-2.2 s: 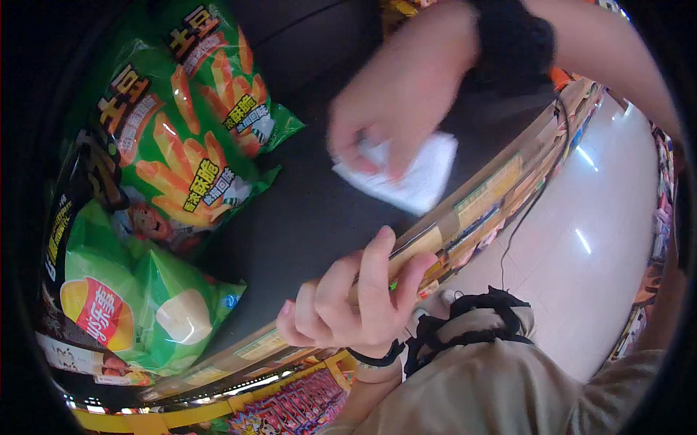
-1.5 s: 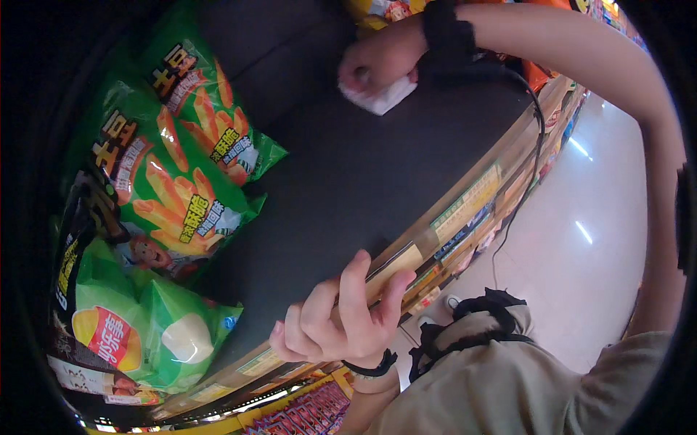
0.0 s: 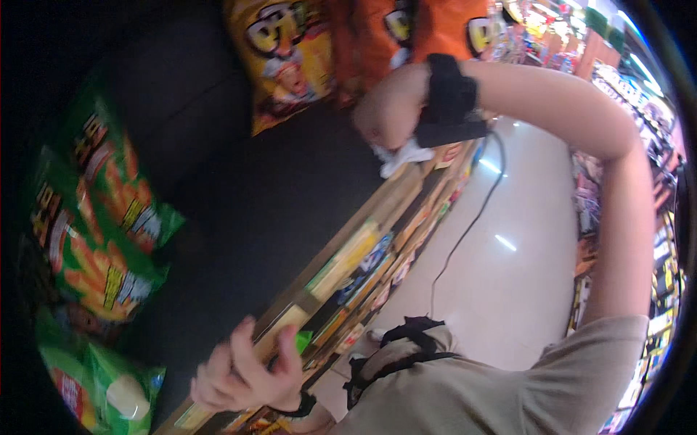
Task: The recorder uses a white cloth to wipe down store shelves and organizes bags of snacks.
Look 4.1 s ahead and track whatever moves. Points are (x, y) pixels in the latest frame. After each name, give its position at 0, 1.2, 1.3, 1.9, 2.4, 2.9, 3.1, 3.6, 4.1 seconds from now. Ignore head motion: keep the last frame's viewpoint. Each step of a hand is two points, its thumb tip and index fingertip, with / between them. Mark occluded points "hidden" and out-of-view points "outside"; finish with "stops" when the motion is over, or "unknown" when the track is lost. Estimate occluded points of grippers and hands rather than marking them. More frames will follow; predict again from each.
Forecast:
white cloth: (401, 156) (272, 120) (272, 121) (292, 191) (157, 189) (156, 181) (146, 231) (160, 194) (463, 262)
green potato stick bag: (87, 245) (87, 245) (87, 245) (87, 245) (87, 245) (87, 245) (89, 257) (74, 288) (74, 288)
left hand: (295, 322)/(243, 320) (304, 319)/(260, 320) (304, 318)/(259, 319) (294, 313)/(260, 312) (305, 310)/(272, 304) (306, 305)/(271, 305) (306, 306)/(272, 306) (301, 305)/(268, 303) (296, 315)/(265, 304)
right hand: (403, 152)/(399, 143) (261, 114)/(264, 113) (265, 112)/(267, 110) (285, 184)/(289, 176) (149, 190)/(145, 188) (148, 179)/(157, 186) (138, 244)/(142, 234) (158, 199)/(156, 195) (487, 260)/(490, 242)

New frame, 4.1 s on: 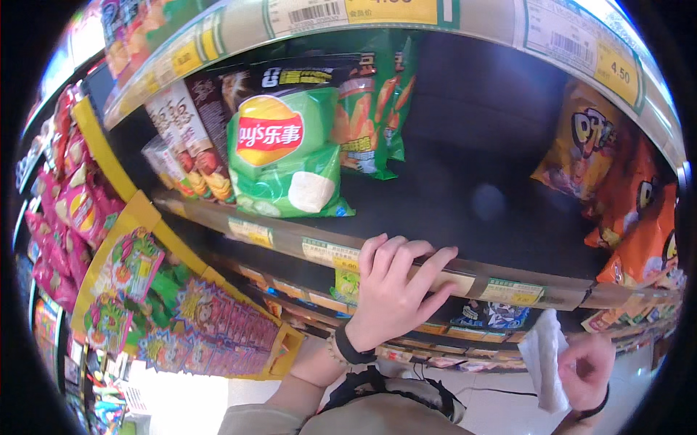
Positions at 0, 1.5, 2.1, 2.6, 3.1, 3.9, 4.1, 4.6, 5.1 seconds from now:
white cloth: (544, 359) outside outside outside outside (477, 429) (514, 418) (574, 260) (531, 239)
green potato stick bag: hidden outside outside outside outside (438, 388) (497, 363) (508, 174) (457, 136)
left hand: (447, 282)/(449, 255) outside outside outside outside (405, 416)/(388, 403) (425, 408)/(405, 381) (449, 179)/(428, 151) (413, 176)/(409, 155)
right hand: (555, 371)/(566, 365) outside outside outside outside (479, 402)/(475, 389) (525, 381)/(525, 364) (567, 204)/(550, 176) (515, 189)/(498, 162)

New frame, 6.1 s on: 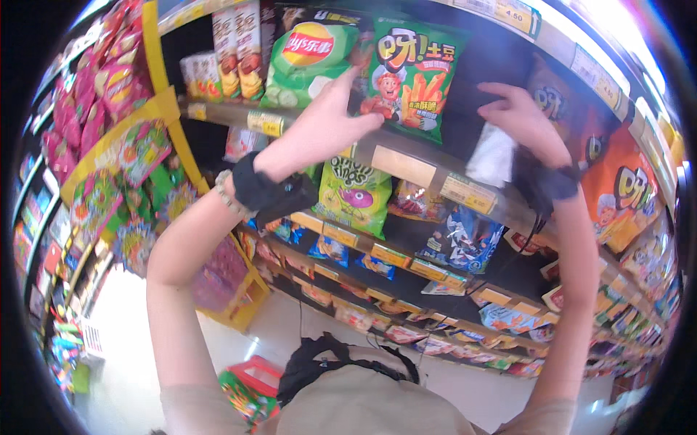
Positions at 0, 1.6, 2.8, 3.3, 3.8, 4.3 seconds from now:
white cloth: (492, 156) (276, 404) (261, 417) (261, 419) (255, 429) outside
green potato stick bag: hidden (220, 416) (217, 434) outside outside outside
green potato stick bag: (234, 399) (234, 399) (239, 405) (236, 415) (223, 424) (219, 429)
left hand: (378, 117)/(355, 67) outside outside outside outside outside
right hand: (488, 112)/(481, 89) (253, 395)/(256, 386) (238, 419)/(239, 397) (240, 419)/(238, 399) (235, 426)/(232, 410) (242, 430)/(235, 416)

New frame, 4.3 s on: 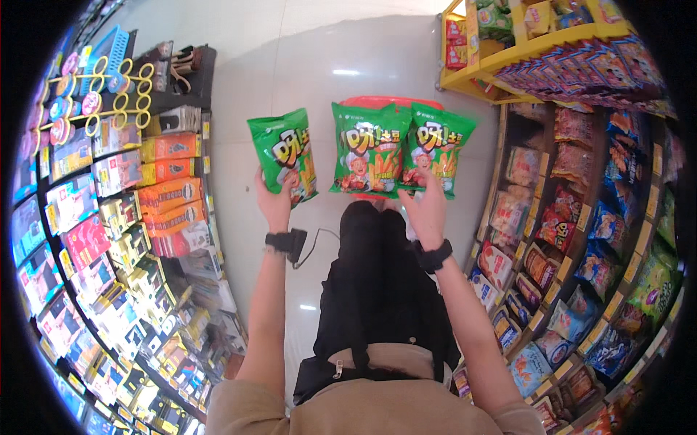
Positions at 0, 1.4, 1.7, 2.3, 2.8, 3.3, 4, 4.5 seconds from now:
white cloth: (411, 225) (577, 432) hidden (624, 402) (647, 357) (631, 381) (584, 420) (499, 337)
green potato stick bag: (284, 156) (611, 416) hidden hidden hidden hidden hidden hidden
right hand: (402, 190)/(420, 170) (600, 423)/(605, 416) unknown

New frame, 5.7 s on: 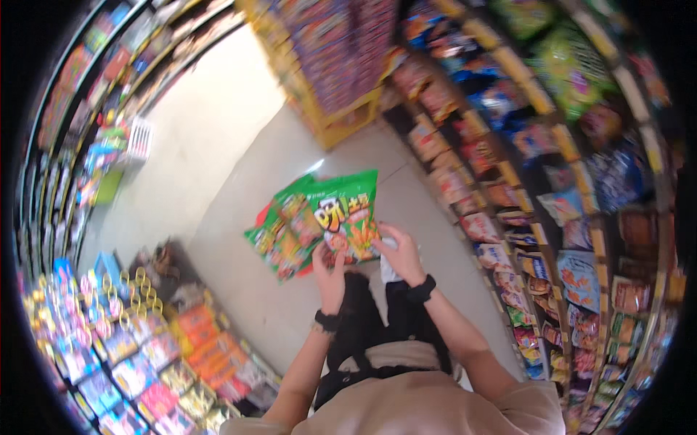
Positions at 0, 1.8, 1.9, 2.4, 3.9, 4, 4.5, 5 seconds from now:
white cloth: (390, 266) (662, 133) (659, 134) (660, 148) outside (518, 425) (337, 287) (314, 280)

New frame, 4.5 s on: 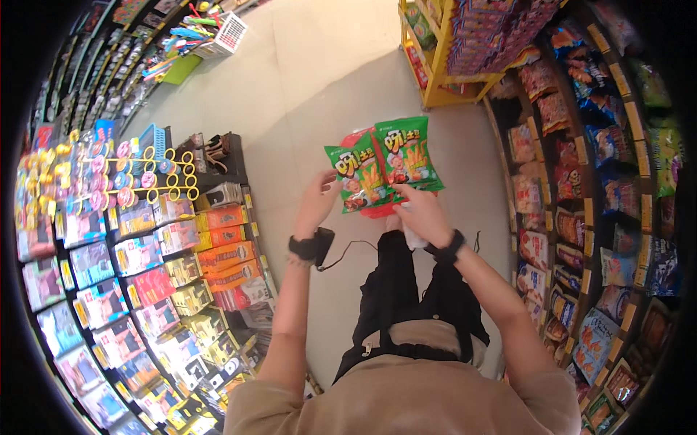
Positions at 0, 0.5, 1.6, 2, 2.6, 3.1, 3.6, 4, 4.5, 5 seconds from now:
white cloth: (415, 236) (376, 222) (554, 314) hidden hidden hidden hidden hidden hidden hidden
green potato stick bag: (360, 172) (356, 174) (566, 245) hidden hidden hidden hidden hidden hidden hidden
left hand: (342, 184)/(338, 171) (351, 190)/(343, 190) (545, 265)/(549, 244) unknown
right hand: (398, 207)/(399, 186) (375, 196)/(382, 180) (568, 288)/(577, 275) unknown

